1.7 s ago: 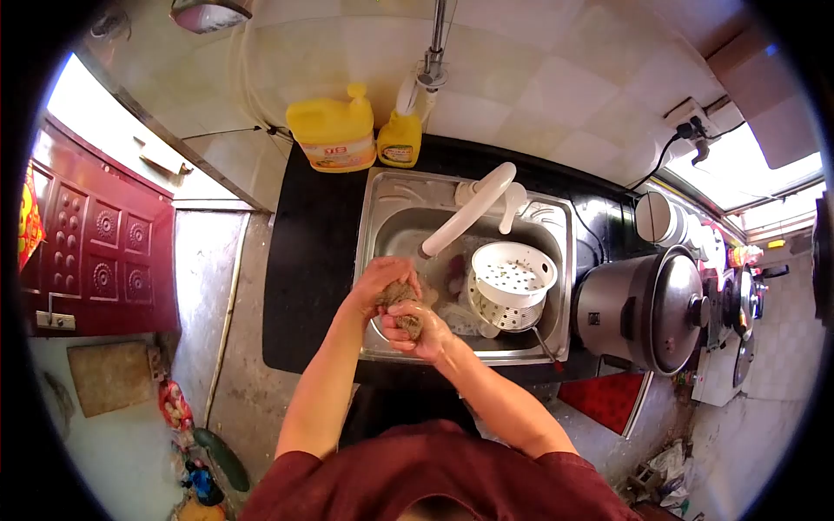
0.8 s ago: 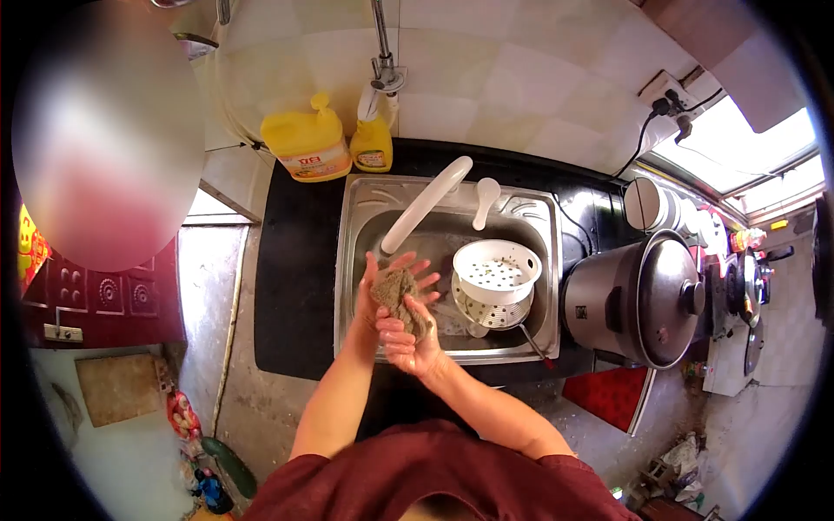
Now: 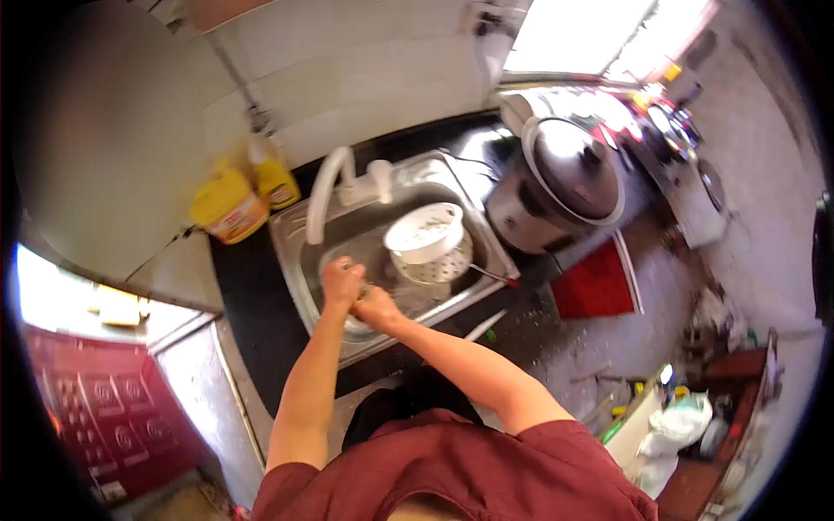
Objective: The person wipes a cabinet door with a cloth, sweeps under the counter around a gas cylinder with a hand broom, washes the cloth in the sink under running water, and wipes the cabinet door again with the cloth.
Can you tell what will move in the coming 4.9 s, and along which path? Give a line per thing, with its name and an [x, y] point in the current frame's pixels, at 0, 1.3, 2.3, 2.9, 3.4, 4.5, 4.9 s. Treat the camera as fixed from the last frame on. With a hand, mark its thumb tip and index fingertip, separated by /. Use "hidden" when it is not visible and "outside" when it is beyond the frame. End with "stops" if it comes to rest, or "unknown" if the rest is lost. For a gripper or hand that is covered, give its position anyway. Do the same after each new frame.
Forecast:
brown cleaning cloth: [362, 297] [667, 383] [678, 278] [673, 253] [656, 251] [588, 283] [610, 282]
left hand: [357, 269]/[348, 274] [667, 369]/[673, 361] [664, 295]/[660, 295] [670, 261]/[659, 253] [667, 261]/[659, 261] [596, 283]/[588, 286] [611, 284]/[606, 283]
right hand: [345, 304]/[354, 302] [681, 385]/[675, 380] [685, 271]/[680, 270] [682, 248]/[674, 247] [649, 241]/[643, 239] [595, 285]/[589, 288] [597, 263]/[594, 262]

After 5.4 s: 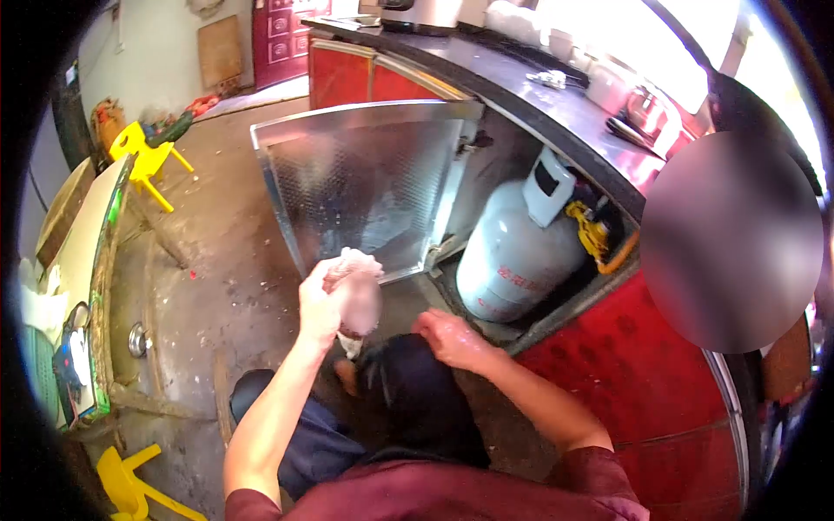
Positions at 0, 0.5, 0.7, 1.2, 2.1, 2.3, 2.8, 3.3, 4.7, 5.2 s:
brown cleaning cloth: [356, 294] [336, 308] [351, 314] [378, 326] [388, 260] [425, 226] [522, 171] [594, 222] [506, 156] [498, 151]
left hand: [355, 281]/[354, 259] [328, 303]/[329, 274] [345, 308]/[349, 280] [377, 301]/[380, 287] [380, 229]/[379, 220] [424, 233]/[411, 212] [540, 160]/[540, 156] [611, 252]/[629, 233] [497, 134]/[495, 135] [525, 148]/[523, 145]
right hand: [426, 335]/[420, 329] [439, 431]/[426, 430] [434, 444]/[424, 440] [330, 514]/[324, 512] [402, 245]/[401, 235] [449, 211]/[452, 203] [558, 240]/[566, 236] [537, 265]/[554, 250] [517, 254]/[516, 249] [520, 222]/[523, 217]

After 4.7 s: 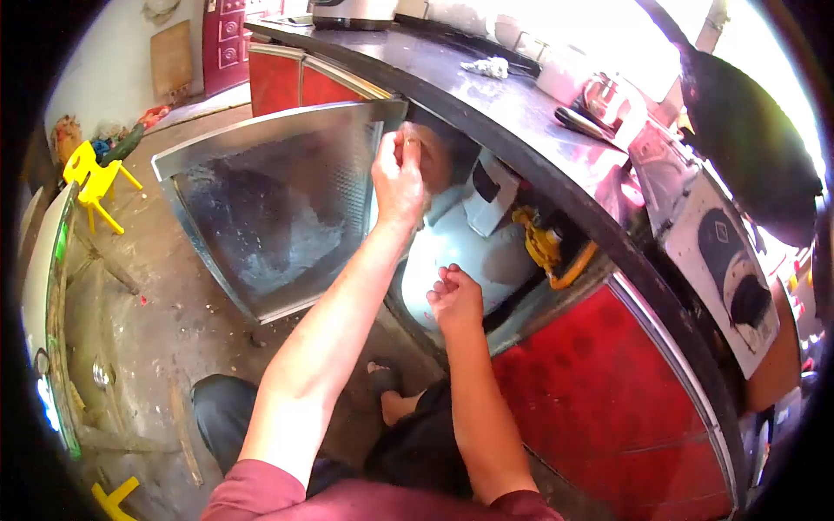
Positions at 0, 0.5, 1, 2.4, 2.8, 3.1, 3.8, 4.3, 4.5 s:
brown cleaning cloth: [427, 163] [418, 157] [364, 87] [354, 58] [433, 117] [567, 230] [552, 204] [345, 250] [369, 270]
left hand: [414, 137]/[414, 138] [450, 151]/[448, 147] [398, 77]/[381, 50] [357, 44]/[354, 50] [453, 117]/[431, 90] [577, 265]/[568, 202] [540, 220]/[536, 169] [314, 214]/[345, 208] [321, 219]/[354, 216]
right hand: [451, 273]/[451, 266] [449, 239]/[452, 232] [390, 120]/[400, 85] [370, 34]/[355, 40] [457, 149]/[459, 121] [576, 314]/[582, 251] [560, 242]/[550, 196] [568, 177]/[527, 184] [553, 173]/[519, 171]

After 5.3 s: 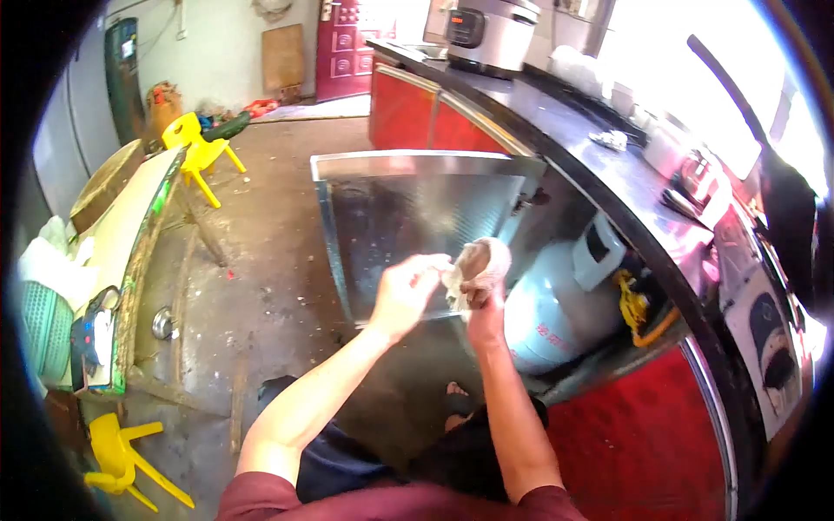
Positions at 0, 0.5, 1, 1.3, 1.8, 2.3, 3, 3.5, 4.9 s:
brown cleaning cloth: [478, 271] [377, 217] [350, 221] [353, 223] [406, 207] [358, 211] [350, 211] [350, 211] [375, 173]
red cabinet door with metal lining: [417, 228] [429, 223] [424, 221] [422, 221] [424, 216] [420, 214] [419, 216] [421, 214] [432, 216]
left hand: [438, 272]/[445, 264] [315, 221]/[332, 213] [307, 231]/[326, 221] [311, 233]/[295, 221] [324, 212]/[305, 189] [317, 207]/[317, 189] [304, 210]/[316, 193] [310, 210]/[318, 194] [373, 183]/[353, 146]
right hand: [489, 275]/[479, 254] [352, 234]/[351, 224] [327, 227]/[325, 215] [337, 235]/[334, 228] [386, 212]/[384, 191] [341, 230]/[341, 217] [338, 222]/[343, 212] [350, 209]/[340, 208] [395, 222]/[389, 213]

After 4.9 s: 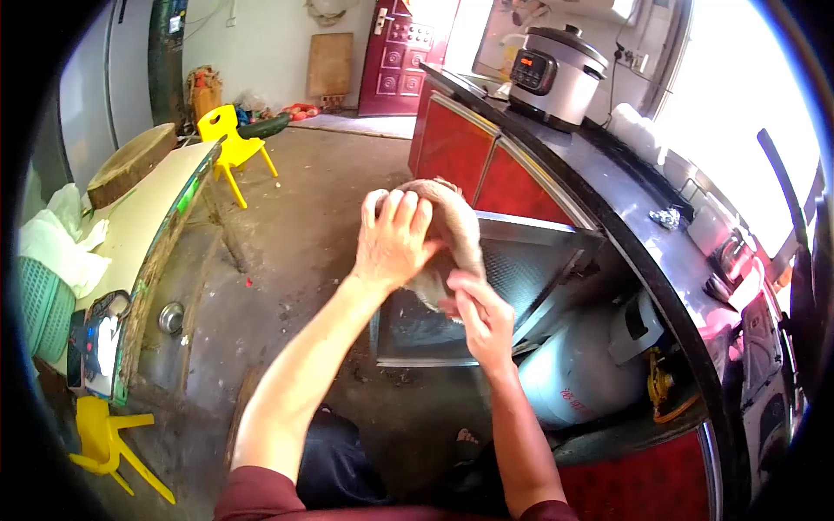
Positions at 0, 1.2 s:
brown cleaning cloth: [446, 234] [562, 269]
left hand: [440, 244]/[427, 201] [574, 269]/[595, 252]
right hand: [461, 294]/[456, 282] [574, 292]/[579, 273]

